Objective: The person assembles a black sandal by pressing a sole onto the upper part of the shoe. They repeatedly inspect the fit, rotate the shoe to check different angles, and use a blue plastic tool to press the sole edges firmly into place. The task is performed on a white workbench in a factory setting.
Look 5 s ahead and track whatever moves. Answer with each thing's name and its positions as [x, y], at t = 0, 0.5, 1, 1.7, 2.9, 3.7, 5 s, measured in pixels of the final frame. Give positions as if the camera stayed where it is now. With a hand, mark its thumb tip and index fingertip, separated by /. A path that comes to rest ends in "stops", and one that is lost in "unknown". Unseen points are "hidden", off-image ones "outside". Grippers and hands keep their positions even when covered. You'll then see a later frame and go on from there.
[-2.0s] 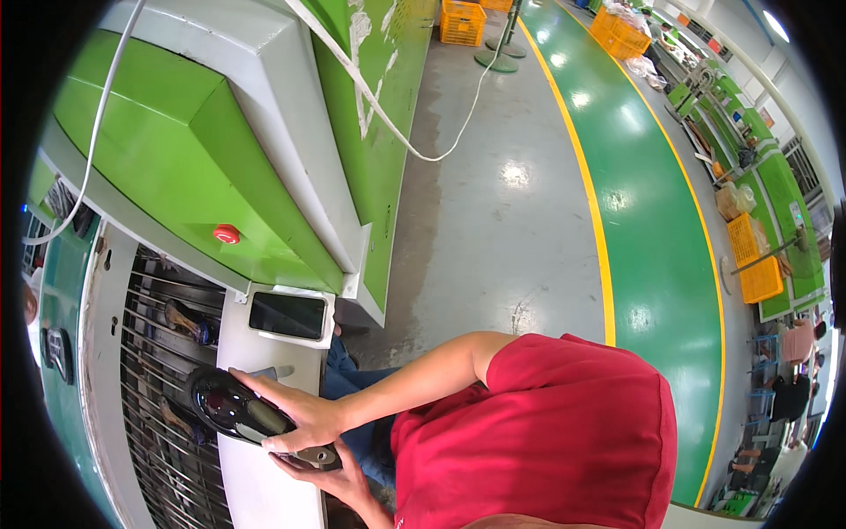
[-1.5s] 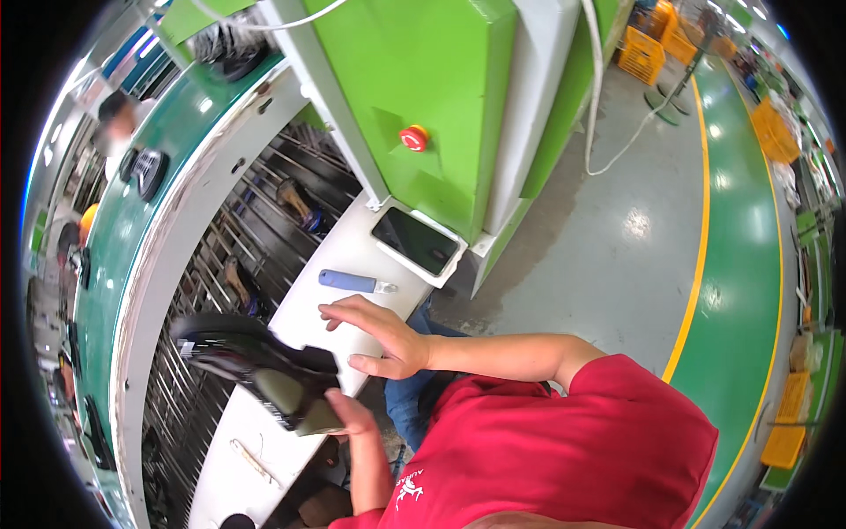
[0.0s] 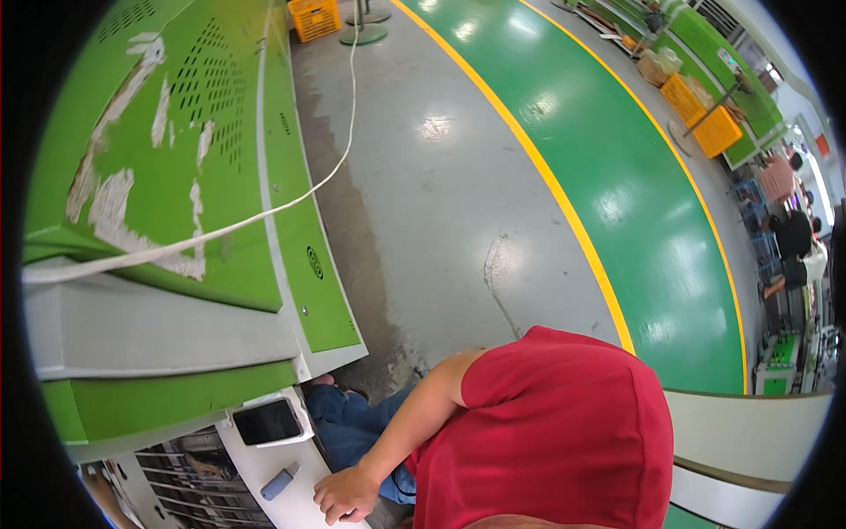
black rubber sole: hidden hidden hidden outside outside [307, 514] [294, 524]
black patent shoe upper on green last: [210, 455] [210, 455] [210, 455] [210, 455] [210, 455] [210, 455] [277, 476]
right hand: [343, 524]/[338, 519] [339, 519]/[325, 507] [338, 520]/[328, 511] [341, 515]/[330, 517] outside [234, 486]/[199, 453] [307, 508]/[262, 476]

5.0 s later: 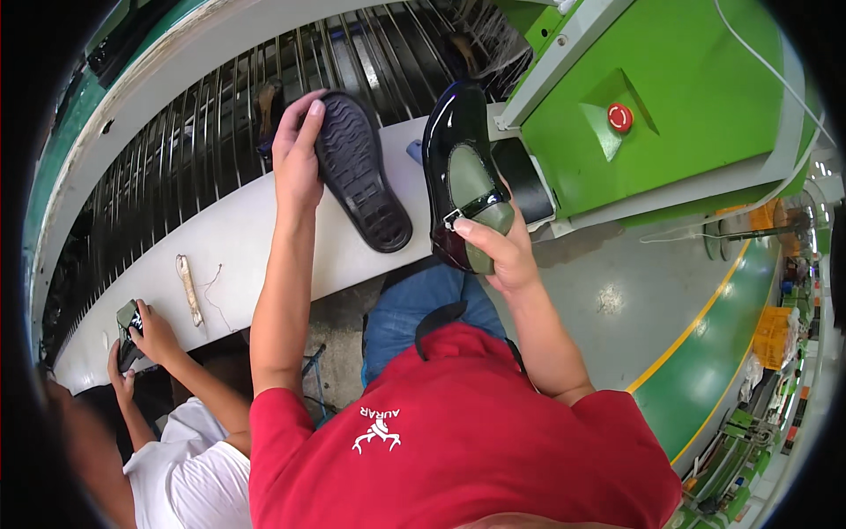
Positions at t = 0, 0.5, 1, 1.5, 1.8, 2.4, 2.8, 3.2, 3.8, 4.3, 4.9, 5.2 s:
black rubber sole: [360, 172] [336, 176] [339, 187] [421, 263] [404, 312] [328, 205] [311, 195] [344, 179] [366, 125] [367, 140] stops
black patent shoe upper on green last: [465, 179] [404, 198] [386, 181] [392, 183] [396, 184] [404, 186] [383, 184] [427, 188] [402, 213] [404, 228] stops
left hand: [312, 105]/[323, 96] [326, 131]/[326, 105] [282, 121]/[279, 108] [374, 204]/[328, 155] [332, 259]/[330, 214] [282, 115]/[281, 115] [263, 124]/[266, 122] [291, 111]/[298, 95] [342, 133]/[350, 108] [342, 169]/[348, 136] stops
right hand: [463, 223]/[471, 161] [401, 274]/[446, 192] [379, 210]/[398, 170] [416, 223]/[450, 183] [415, 247]/[401, 216] [380, 203]/[403, 140] [382, 217]/[394, 171] [428, 241]/[462, 184] [415, 292]/[452, 221] unknown

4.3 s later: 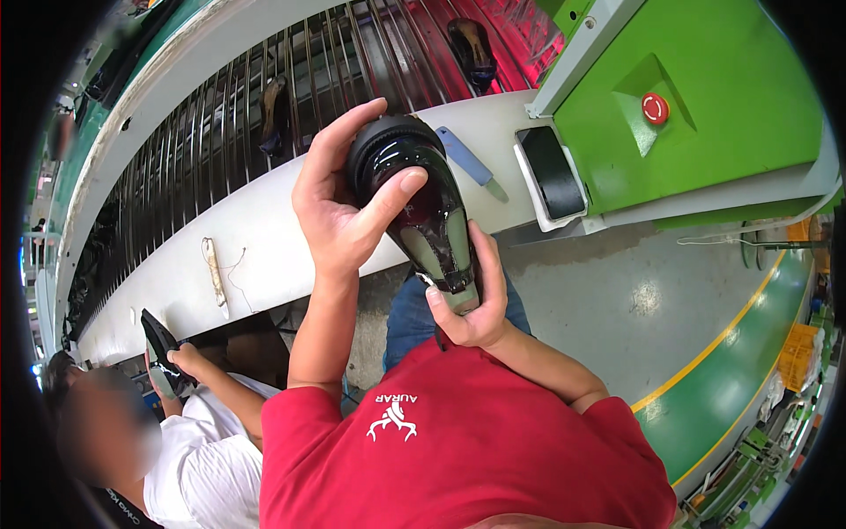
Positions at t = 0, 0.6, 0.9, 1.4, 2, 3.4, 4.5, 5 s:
black rubber sole: [386, 128] [389, 126] [392, 125] [392, 128] [396, 132] [415, 152] [364, 210] [373, 219]
black patent shoe upper on green last: [423, 218] [423, 215] [423, 214] [423, 215] [428, 219] [472, 178] [380, 276] [403, 299]
left hand: [360, 157]/[368, 124] [359, 158]/[366, 125] [361, 160]/[368, 127] [360, 167]/[367, 130] [363, 175]/[368, 137] [380, 201]/[386, 170] [261, 154]/[269, 140] [321, 226]/[353, 200]

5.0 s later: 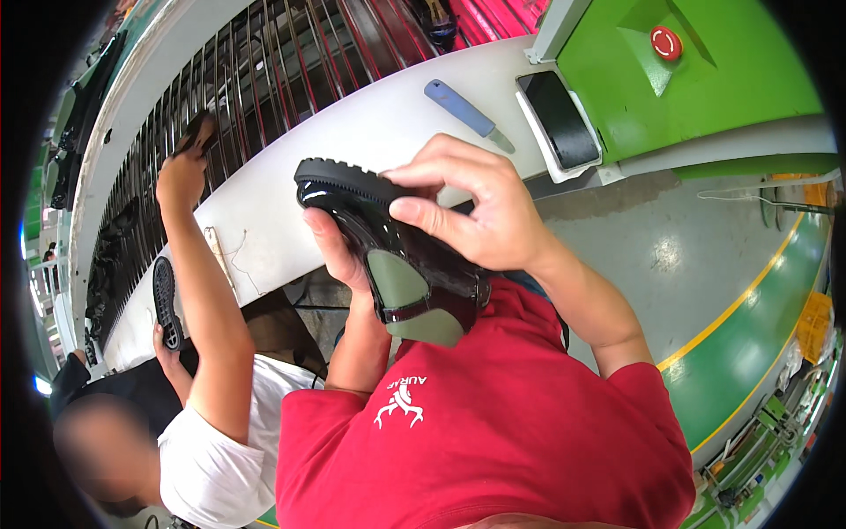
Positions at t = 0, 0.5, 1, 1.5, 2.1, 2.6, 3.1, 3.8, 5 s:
black rubber sole: [364, 183] [423, 225] [371, 158] [365, 189] [385, 207] [386, 216] [451, 65] [418, 110] [472, 183]
black patent shoe upper on green last: [403, 264] [414, 279] [381, 225] [432, 152] [441, 171] [447, 175] [395, 132] [339, 136] [421, 209]
left hand: [312, 197]/[344, 166] [317, 220]/[381, 172] [273, 176]/[325, 136] [310, 149]/[306, 80] [331, 154]/[336, 82] [313, 154]/[354, 99] [426, 145]/[372, 55] [369, 140]/[341, 82] [443, 263]/[416, 154]
right hand: [399, 211]/[389, 182] [396, 179]/[393, 179] [439, 291]/[436, 210] [506, 211]/[489, 169] [504, 211]/[491, 174] [499, 223]/[509, 144] [396, 98]/[382, 10] [474, 45]/[393, 53] [498, 211]/[444, 127]

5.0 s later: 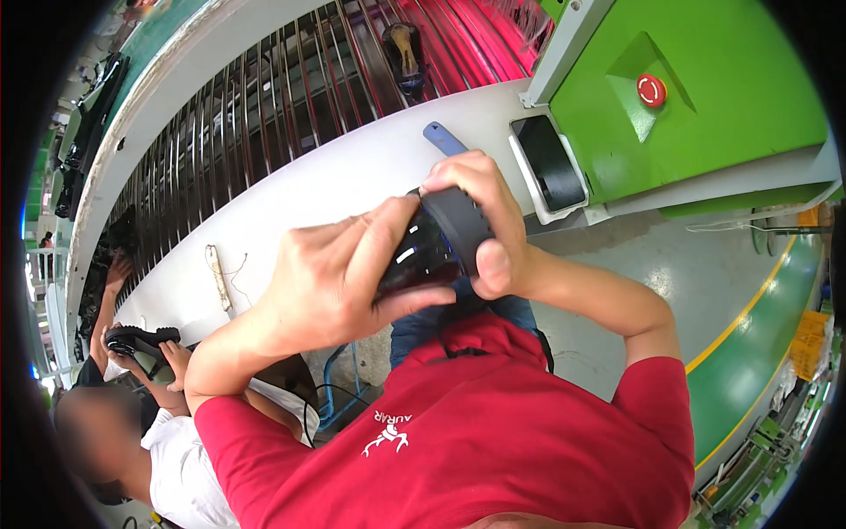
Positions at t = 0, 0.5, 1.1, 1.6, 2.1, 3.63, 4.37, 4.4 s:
black rubber sole: [460, 231] [452, 256] [338, 265] [342, 252] [347, 248] [347, 221] [384, 211] [385, 210]
black patent shoe upper on green last: [412, 254] [412, 282] [323, 227] [332, 220] [338, 219] [359, 182] [391, 180] [392, 178]
left hand: [431, 302]/[410, 203] [439, 319]/[401, 221] [283, 244]/[276, 198] [352, 267]/[304, 200] [361, 251]/[325, 179] [328, 235]/[259, 151] [363, 215]/[335, 173] [362, 213]/[335, 172]
right hand: [481, 259]/[436, 178] [462, 298]/[422, 210] [376, 255]/[362, 201] [381, 242]/[368, 227] [373, 241]/[370, 237] [406, 248]/[426, 116] [404, 231]/[435, 127] [404, 229]/[436, 127]

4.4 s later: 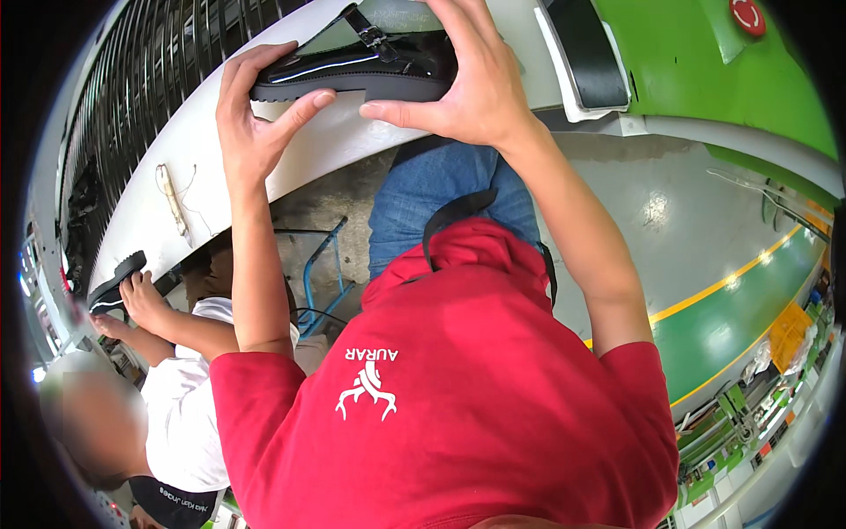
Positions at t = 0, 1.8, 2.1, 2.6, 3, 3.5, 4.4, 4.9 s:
black rubber sole: [357, 87] [340, 113] [344, 110] [347, 105] [353, 145] [338, 167] [354, 163] [358, 167]
black patent shoe upper on green last: [368, 46] [354, 68] [352, 70] [357, 66] [338, 74] [306, 93] [301, 212] [314, 214]
left hand: [328, 94]/[292, 47] [314, 126]/[284, 65] [277, 116]/[272, 65] [271, 106]/[273, 63] [355, 152]/[278, 34] [368, 172]/[254, 37] [264, 231]/[224, 195] [255, 241]/[242, 171]
right hand: [381, 111]/outside [384, 115]/outside [398, 119]/[436, 6] [388, 131]/outside [361, 169]/outside [335, 182]/[223, 49] [399, 265]/[351, 132] [419, 233]/[363, 155]

